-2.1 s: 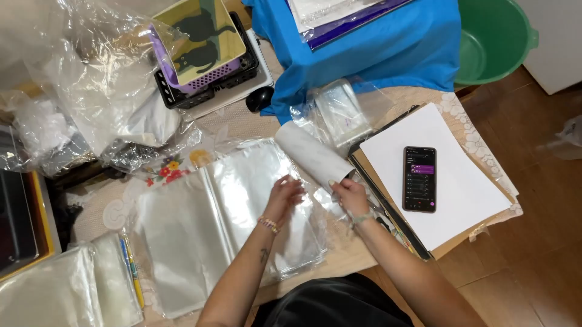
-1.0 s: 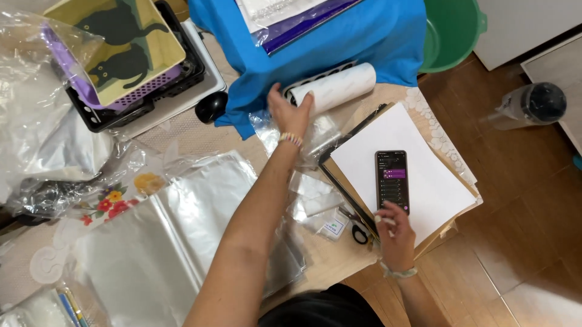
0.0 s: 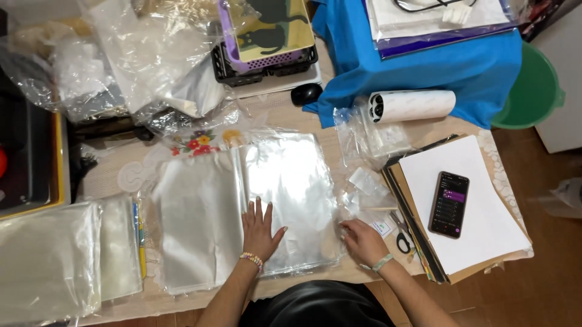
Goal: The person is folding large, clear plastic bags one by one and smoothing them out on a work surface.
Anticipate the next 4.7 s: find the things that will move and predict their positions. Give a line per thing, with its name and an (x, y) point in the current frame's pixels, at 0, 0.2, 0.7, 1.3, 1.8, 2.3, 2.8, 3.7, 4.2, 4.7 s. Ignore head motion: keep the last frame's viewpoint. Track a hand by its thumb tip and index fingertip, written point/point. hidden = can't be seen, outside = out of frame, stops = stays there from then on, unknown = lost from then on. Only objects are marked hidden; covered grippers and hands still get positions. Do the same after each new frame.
left hand: (286, 227)/(271, 204) (285, 229)/(271, 205) (343, 236)/(340, 221) (359, 222)/(352, 218) (363, 203)/(358, 206) (363, 205)/(348, 205) (359, 208)/(359, 202) (355, 185)/(340, 179) (348, 205)/(347, 194) (266, 244)/(249, 226)
right hand: (346, 238)/(341, 225) (367, 229)/(362, 215) (377, 211)/(371, 190) (371, 196)/(380, 190) (385, 236)/(381, 224) (375, 210)/(378, 195) (381, 207)/(380, 201) (370, 210)/(373, 195) (375, 199)/(373, 183) (362, 204)/(379, 182)

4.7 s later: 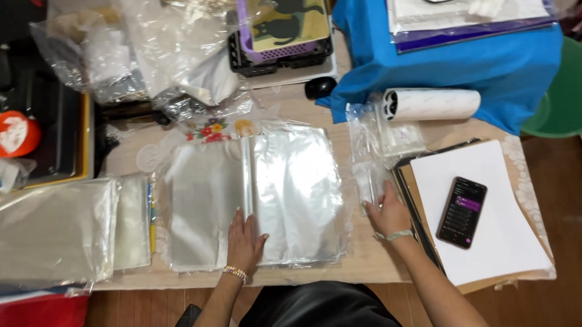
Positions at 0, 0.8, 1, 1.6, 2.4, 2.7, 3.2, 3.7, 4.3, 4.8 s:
left hand: (266, 233)/(251, 214) (264, 236)/(250, 217) (266, 236)/(251, 211) (311, 208)/(314, 193) (367, 188)/(362, 192) (376, 189)/(375, 191) (297, 184)/(289, 167) (279, 188)/(269, 161) (316, 193)/(328, 185) (299, 199)/(307, 199)
right hand: (366, 202)/(386, 181) (347, 205)/(363, 194) (347, 203)/(355, 202) (391, 205)/(399, 203) (383, 208)/(389, 203) (393, 207)/(387, 207) (362, 246)/(361, 242) (344, 239)/(350, 232) (356, 193)/(312, 178) (293, 178)/(297, 162)

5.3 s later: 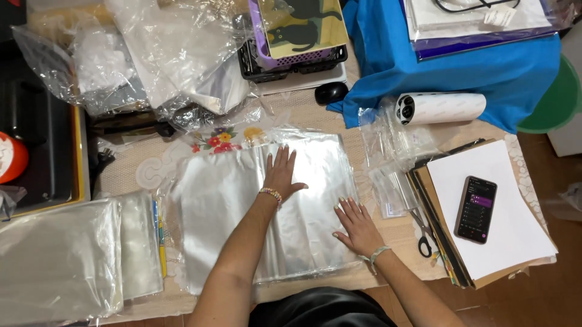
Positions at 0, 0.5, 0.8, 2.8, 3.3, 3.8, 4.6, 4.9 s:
large clear plastic bag: (311, 205) (313, 213) (317, 213) (307, 218) (307, 218) (307, 216) stops
left hand: (306, 186)/(295, 152) (307, 180)/(297, 151) (305, 160)/(294, 142) unknown
right hand: (331, 234)/(333, 207) (325, 170)/(334, 148) (321, 164)/(319, 140) unknown

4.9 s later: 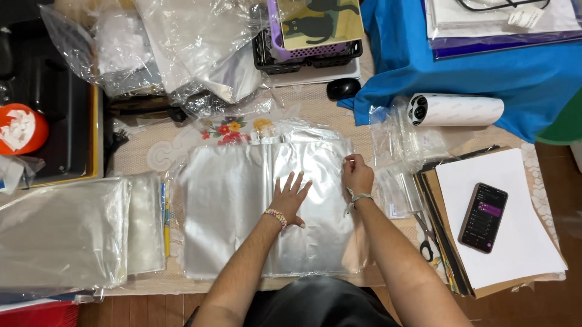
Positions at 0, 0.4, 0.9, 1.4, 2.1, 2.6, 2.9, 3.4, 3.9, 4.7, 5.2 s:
left hand: (303, 227)/(311, 183) (306, 230)/(311, 211) (305, 251)/(298, 231) (308, 259)/(296, 234) (292, 237)/(296, 219) (309, 168)/(309, 173) (306, 175)/(306, 176) (306, 179)/(297, 169) (317, 182)/(317, 172) (312, 177)/(309, 180) (296, 178)/(296, 176)
right hand: (347, 163)/(348, 160) (340, 163)/(343, 159) (341, 186)/(346, 166) (333, 217)/(333, 190) (332, 177)/(334, 155) (316, 188)/(317, 178) (328, 167)/(337, 145) (333, 166)/(348, 148) (330, 175)/(330, 172) (319, 186)/(319, 179) (332, 175)/(335, 155)

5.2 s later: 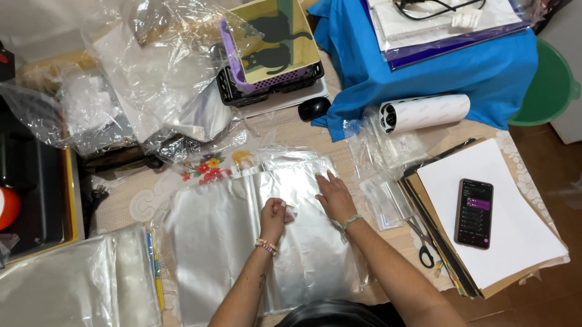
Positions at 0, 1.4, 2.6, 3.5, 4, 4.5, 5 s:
left hand: (282, 204)/(282, 202) (289, 195)/(293, 199) (287, 199)/(277, 189) (288, 202)/(288, 202) (286, 206)/(283, 196) (288, 194)/(294, 199) (292, 202)/(294, 204)
right hand: (317, 195)/(317, 175) (323, 179)/(318, 176) (320, 187)/(320, 183) (312, 192)/(319, 167) (312, 193)/(319, 167) (309, 200)/(306, 194) (298, 213)/(303, 195)

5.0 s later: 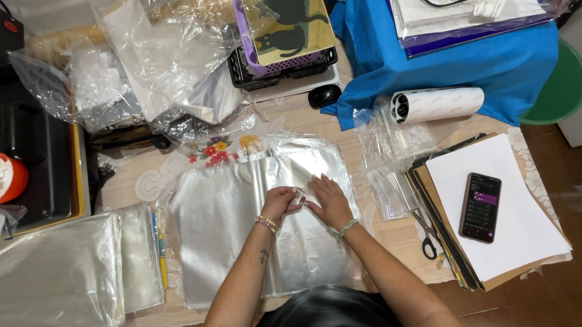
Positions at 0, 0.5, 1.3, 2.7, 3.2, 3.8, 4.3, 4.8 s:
left hand: (298, 189)/(299, 192) (303, 183)/(297, 190) (303, 183)/(296, 185) (294, 181)/(295, 181) (292, 187)/(293, 174) (299, 178)/(301, 186) (301, 187)/(299, 188) (304, 188)/(299, 189)
right hand: (303, 201)/(309, 183) (308, 197)/(319, 171) (327, 171)/(329, 154) (322, 159)/(324, 158) (322, 166)/(321, 161) (309, 188)/(305, 186) (302, 199)/(300, 198) (302, 200)/(302, 199)

